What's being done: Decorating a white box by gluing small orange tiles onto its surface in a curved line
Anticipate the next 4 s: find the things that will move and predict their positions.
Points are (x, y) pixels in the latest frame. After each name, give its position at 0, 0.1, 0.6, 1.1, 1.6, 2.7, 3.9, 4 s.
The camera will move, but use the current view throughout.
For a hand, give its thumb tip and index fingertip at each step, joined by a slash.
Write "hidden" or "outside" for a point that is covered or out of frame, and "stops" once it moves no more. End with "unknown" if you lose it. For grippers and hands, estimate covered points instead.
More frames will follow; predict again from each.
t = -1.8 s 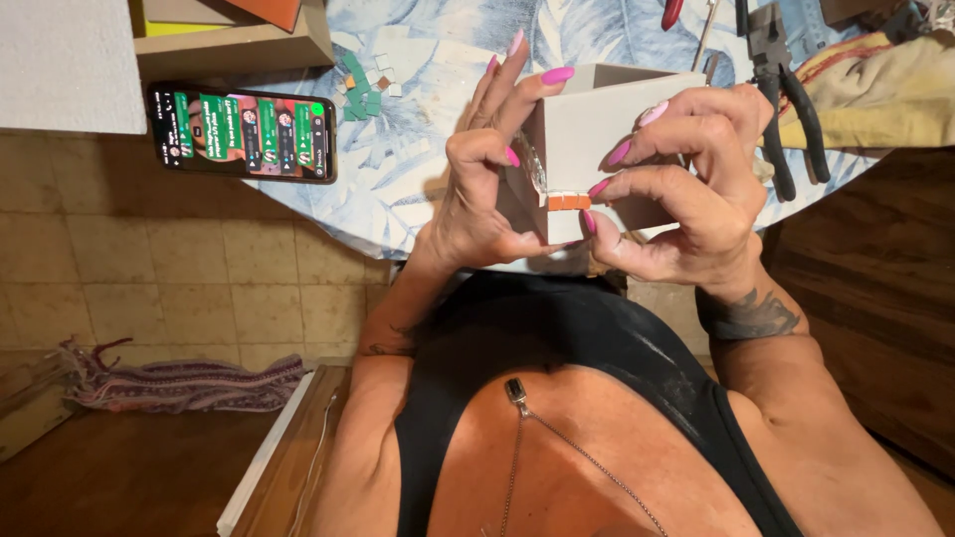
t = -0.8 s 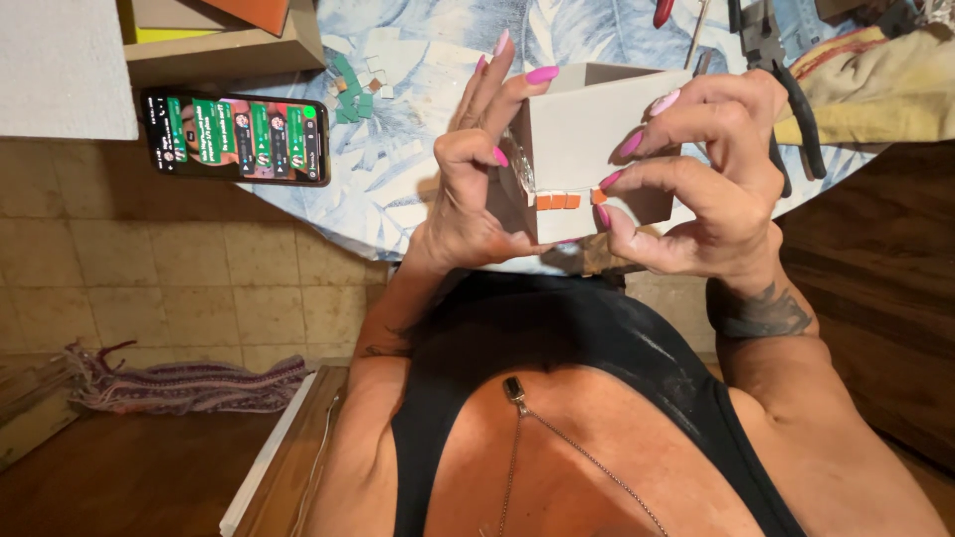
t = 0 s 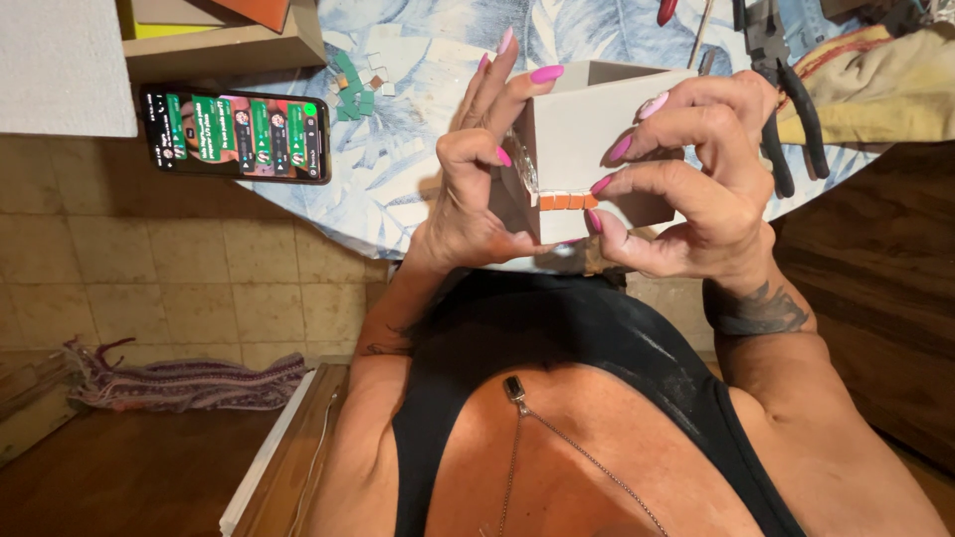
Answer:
right hand: (590, 202)/(601, 179) (592, 201)/(603, 179) (593, 200)/(606, 182) (594, 204)/(604, 182) (641, 209)/(605, 209) (614, 223)/(591, 212) (608, 222)/(582, 220) (608, 224)/(581, 219)

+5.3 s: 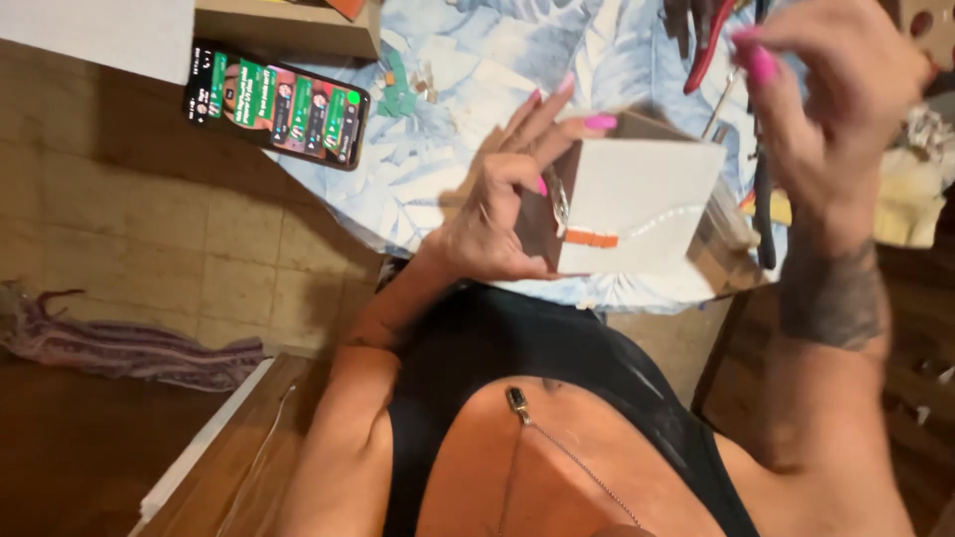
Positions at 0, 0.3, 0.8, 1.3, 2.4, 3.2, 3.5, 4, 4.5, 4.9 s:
small orange tile: (598, 240) (601, 248) (605, 245) (595, 228) (596, 222) stops
small orange tile: (612, 242) (612, 249) (616, 245) (608, 230) (610, 223) stops
small orange tile: hidden hidden hidden hidden (659, 237) (636, 215) (634, 216) (623, 218) stops
left hand: (589, 279)/(539, 192) (588, 266)/(538, 198) (588, 260)/(544, 195) (589, 265)/(540, 182) (582, 245)/(529, 174) (596, 247)/(526, 176) (594, 254)/(526, 177) stops
right hand: (751, 50)/(736, 50) outside outside unknown

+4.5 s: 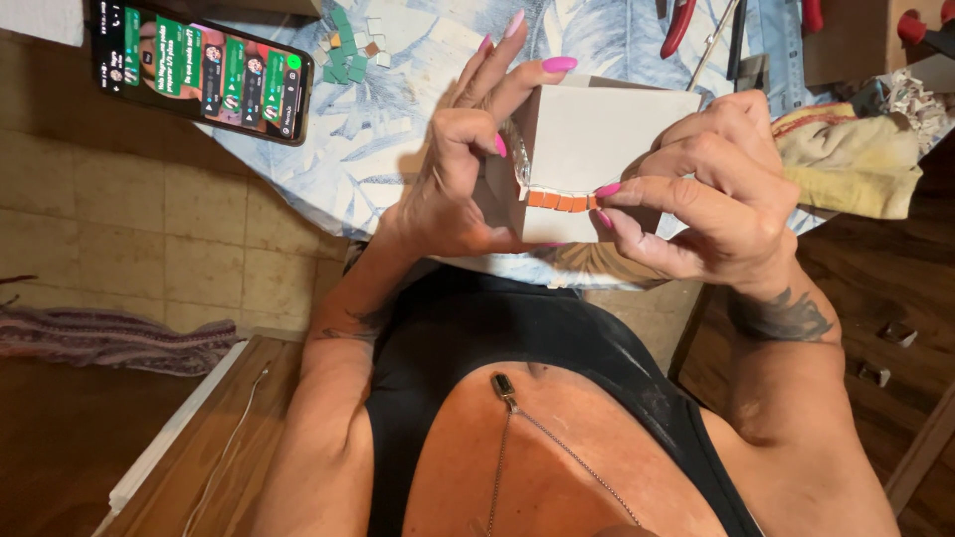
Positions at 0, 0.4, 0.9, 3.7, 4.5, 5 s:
left hand: (567, 240)/(491, 154) (571, 241)/(491, 155) (573, 238)/(491, 155) (557, 240)/(501, 155) (567, 233)/(497, 145) (558, 217)/(494, 140)

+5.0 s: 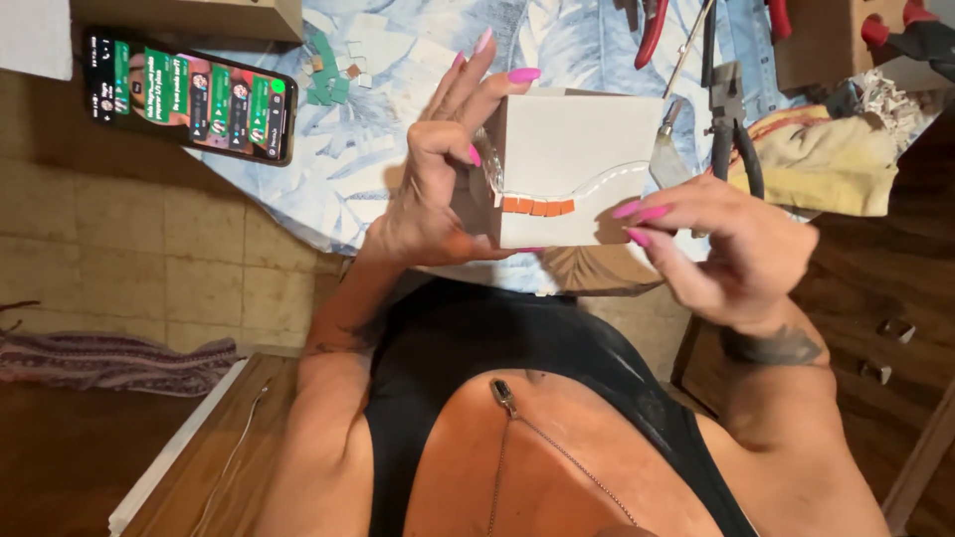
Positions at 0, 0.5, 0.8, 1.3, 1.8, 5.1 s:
small orange tile: (628, 228) (599, 212) (597, 211) (587, 195) (580, 198) (573, 202)
right hand: (641, 227)/(650, 213) (601, 219)/(630, 191) (600, 206)/(625, 193) (591, 193)/(606, 173) (587, 197)/(596, 177) (666, 45)/(700, 26)

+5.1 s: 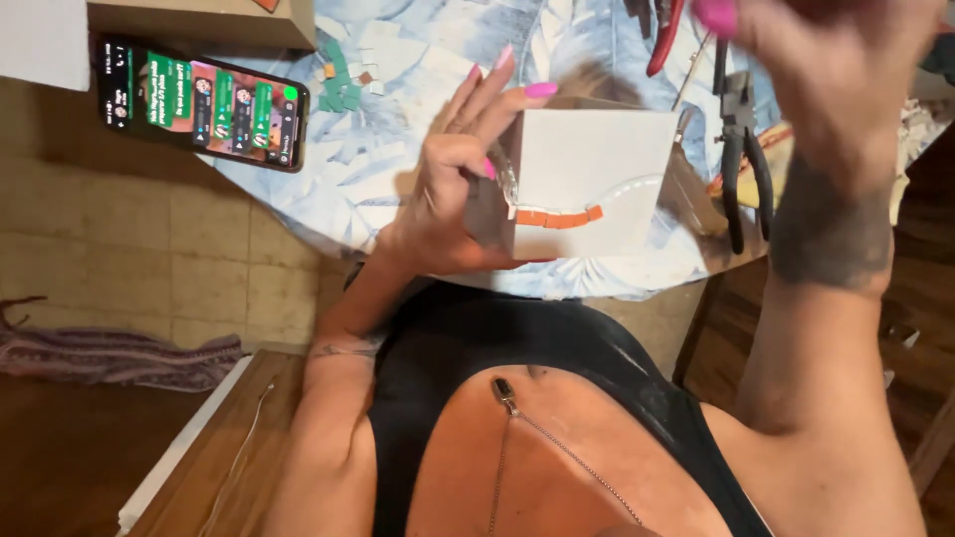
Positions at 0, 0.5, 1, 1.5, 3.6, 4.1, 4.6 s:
white box: (588, 180) (593, 180) (591, 180) (589, 180) (587, 190) (580, 202) (592, 186)
small orange tile: (552, 221) (555, 219) (553, 219) (553, 219) (554, 233) (549, 244) (557, 225)
small orange tile: (567, 221) (570, 219) (568, 221) (566, 220) (567, 234) (563, 246) (570, 225)
small orange tile: (580, 218) (583, 217) (582, 218) (582, 217) (580, 231) (576, 244) (585, 222)
small orange tile: (594, 212) (599, 210) (597, 211) (595, 211) (593, 226) (589, 238) (599, 216)
small orange tile: hidden (629, 218) (624, 204) (612, 202) (608, 218) (602, 229) (613, 208)
left hand: (548, 258)/(485, 180) (547, 243)/(482, 172) (542, 247)/(485, 177) (548, 246)/(483, 175) (552, 269)/(490, 198) (517, 282)/(485, 204) (554, 260)/(493, 184)
right hand: (692, 53)/(728, 35) (635, 229)/(655, 187) (628, 207)/(640, 191) (610, 203)/(623, 187) unknown

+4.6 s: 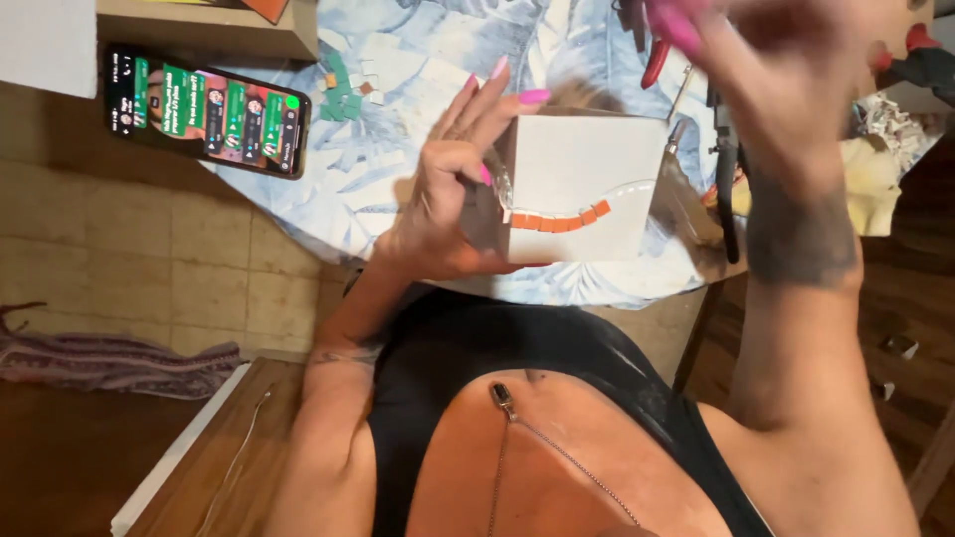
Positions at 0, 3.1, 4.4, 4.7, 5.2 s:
right hand: (694, 32)/(707, 54) (720, 21)/(734, 25) (622, 207)/(636, 187) (615, 205)/(630, 185) (612, 203)/(629, 187)

